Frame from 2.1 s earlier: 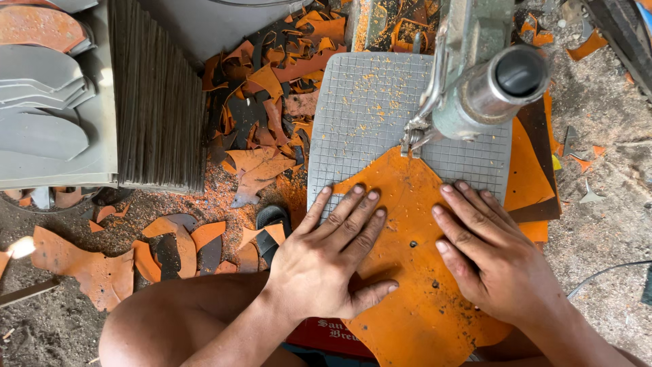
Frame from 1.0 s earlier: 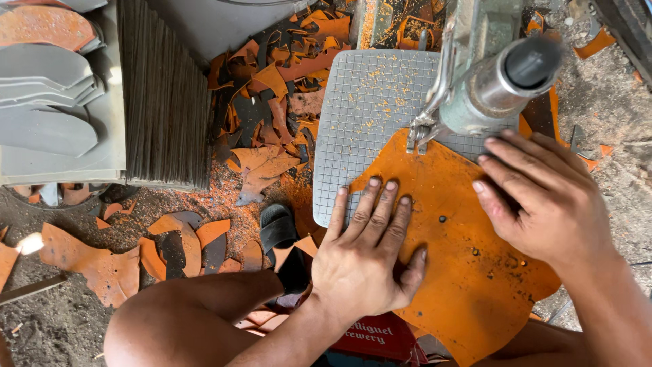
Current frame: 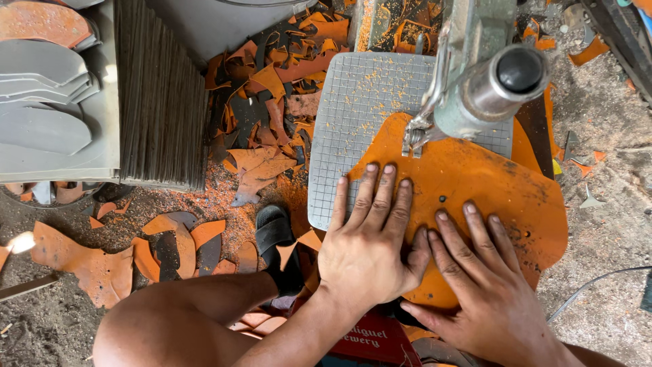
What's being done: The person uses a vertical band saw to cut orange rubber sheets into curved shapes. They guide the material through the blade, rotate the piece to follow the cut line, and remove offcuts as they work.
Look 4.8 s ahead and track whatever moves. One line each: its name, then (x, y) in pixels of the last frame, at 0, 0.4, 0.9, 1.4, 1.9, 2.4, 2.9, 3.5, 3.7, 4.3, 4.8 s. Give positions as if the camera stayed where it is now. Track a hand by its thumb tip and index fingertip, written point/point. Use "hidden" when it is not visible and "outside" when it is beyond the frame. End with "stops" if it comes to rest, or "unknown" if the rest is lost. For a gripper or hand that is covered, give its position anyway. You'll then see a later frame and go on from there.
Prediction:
large orange rubber sheet: (464, 204) (464, 194) (469, 176) (474, 177) (467, 166) (456, 154) (448, 144) (432, 97) (431, 91) (422, 86) (409, 74)
left hand: (418, 232)/(402, 181) (421, 221)/(408, 175) (445, 214)/(428, 172) (370, 219)/(352, 166) (373, 219)/(358, 172) (374, 214)/(359, 170) (371, 210)/(358, 169) (355, 176)/(359, 144) (359, 179)/(361, 153) (363, 175)/(367, 143) (364, 180)/(362, 146)
right hand: (405, 304)/(432, 235) (414, 291)/(436, 230) (453, 280)/(457, 217) (417, 258)/(451, 197) (429, 224)/(456, 177) (441, 197)/(456, 154) (449, 181)/(463, 147) (441, 168)/(457, 141) (413, 200)/(446, 140) (429, 183)/(444, 145) (444, 172)/(466, 169)

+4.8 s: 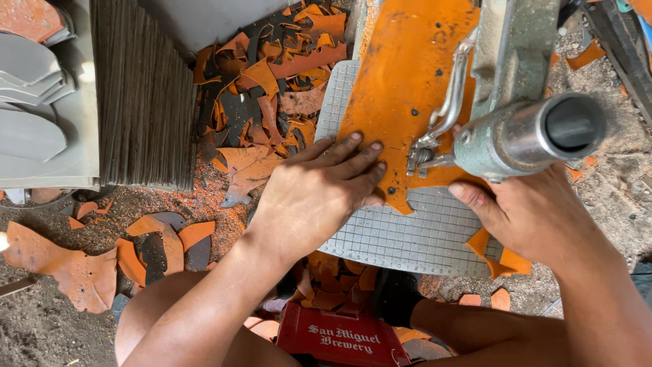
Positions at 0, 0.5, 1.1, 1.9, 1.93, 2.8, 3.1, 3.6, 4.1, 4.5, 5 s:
large orange rubber sheet: (423, 92) (396, 89) (388, 85) (396, 71) (396, 70) (411, 54) (436, 50) (542, 139) (548, 188) (546, 210) (542, 187)
left hand: (377, 206)/(374, 170) (390, 221)/(377, 194) (388, 208)/(385, 179) (381, 182)/(388, 152) (381, 181)/(389, 151) (388, 153)/(394, 123) (366, 235)/(360, 216) (462, 311)/(445, 259) (401, 278)/(436, 270) (383, 239)/(423, 231) (386, 196)/(406, 183)
right hand: (455, 193)/(475, 187) (479, 159)/(481, 144) (503, 152)/(503, 147) (503, 138)/(507, 136) (503, 137)/(507, 135) (495, 123)/(502, 120) (508, 158)/(505, 139) (467, 294)/(478, 260) (495, 280)/(490, 204) (496, 285)/(498, 208) (471, 248)/(485, 160)

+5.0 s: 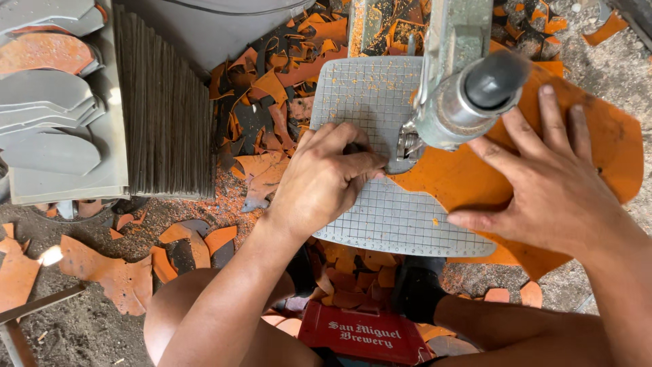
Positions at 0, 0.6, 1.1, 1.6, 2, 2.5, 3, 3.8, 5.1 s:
large orange rubber sheet: (520, 163) (512, 144) (498, 151) (502, 165) (508, 180) (505, 200) (505, 217) (425, 271) (387, 252)
left hand: (368, 182)/(384, 167) (370, 169)/(378, 157) (367, 161)/(375, 152) (375, 151)/(363, 123) (379, 137)/(361, 109) (390, 130)/(373, 89) (401, 125)/(386, 87) (430, 361)/(395, 235) (403, 332)/(399, 281)
right hand: (457, 231)/(469, 144) (457, 202)/(458, 117) (448, 191)/(462, 133) (433, 187)/(462, 138) (426, 200)/(469, 128) (420, 190)/(492, 144) (419, 188)/(475, 145) (429, 227)/(470, 191) (419, 217)/(418, 179)

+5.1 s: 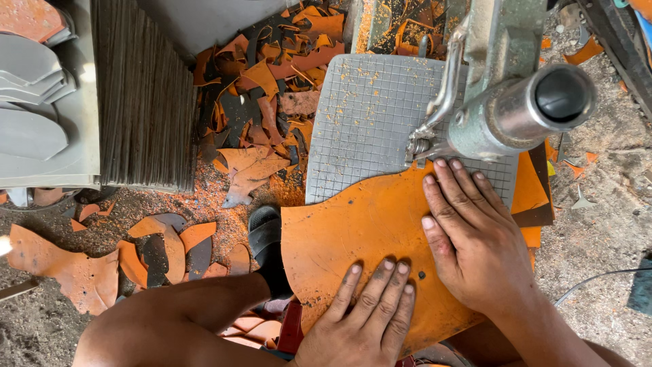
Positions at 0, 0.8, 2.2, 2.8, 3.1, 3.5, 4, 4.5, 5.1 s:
large orange rubber sheet: (392, 255) (382, 250) (370, 219) (368, 203) (365, 194) (361, 180) (354, 172) (355, 147) (368, 124)
left hand: (407, 338)/(403, 285) (400, 325)/(413, 280) (352, 310)/(400, 256) (336, 290)/(382, 226) (335, 282)/(377, 217) (314, 270)/(365, 204) (413, 255)/(360, 169) (389, 192)/(365, 125) (380, 149)/(391, 99)
right hand: (428, 220)/(428, 181) (434, 212)/(431, 172) (448, 252)/(444, 207) (441, 237)/(443, 194) (440, 228)/(444, 187) (425, 223)/(439, 182) (434, 220)/(441, 181) (439, 199)/(437, 167) (433, 187)/(439, 160)

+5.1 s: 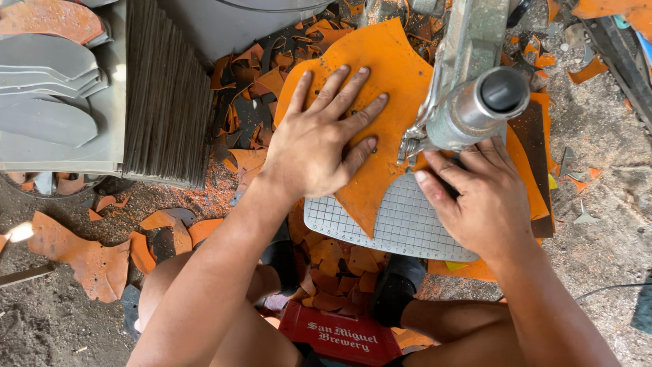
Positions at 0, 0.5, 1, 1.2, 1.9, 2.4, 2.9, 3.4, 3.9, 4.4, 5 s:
large orange rubber sheet: (362, 117) (376, 109) (387, 98) (387, 100) (410, 93) (411, 83) (411, 70) (406, 56) (389, 44) (405, 55) (524, 90)
left hand: (371, 141)/(383, 95) (369, 113)/(393, 80) (385, 181)/(363, 178) (408, 228)/(382, 199) (395, 208)/(392, 181) (392, 197)/(394, 180) (395, 183)/(396, 164) (395, 168)/(392, 152) (371, 116)/(377, 76) (366, 122)/(387, 84) (396, 62)/(410, 25)
right hand: (420, 178)/(428, 155) (431, 184)/(429, 153) (422, 197)/(434, 161) (415, 197)/(438, 168) (421, 191)/(440, 176) (422, 183)/(438, 169) (422, 167)/(441, 154) (429, 158)/(435, 145) (438, 169)/(440, 158) (481, 127)/(481, 107) (558, 117)/(590, 109)

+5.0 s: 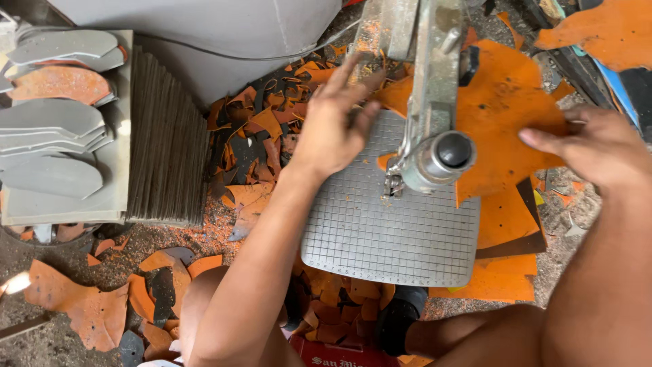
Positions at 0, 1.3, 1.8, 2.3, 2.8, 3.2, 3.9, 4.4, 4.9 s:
large orange rubber sheet: (494, 117) (461, 252) (456, 243) (452, 235) (447, 250) (437, 254) (428, 269) (406, 256) (390, 258)
left hand: (374, 108)/(382, 76) (377, 239)/(375, 227) (374, 223)/(372, 212) (375, 213)/(375, 204) (368, 202)/(371, 192) (371, 195)/(374, 183) (384, 257)/(373, 229) (378, 311)/(390, 270) (325, 291)/(362, 258)
right hand: (527, 141)/(555, 130) (413, 261)/(421, 195) (412, 250)/(430, 194) (410, 235)/(423, 172) (408, 237)/(434, 196) (407, 237)/(434, 196) (400, 261)/(442, 206) (396, 245)/(441, 188) (421, 249)/(439, 204)

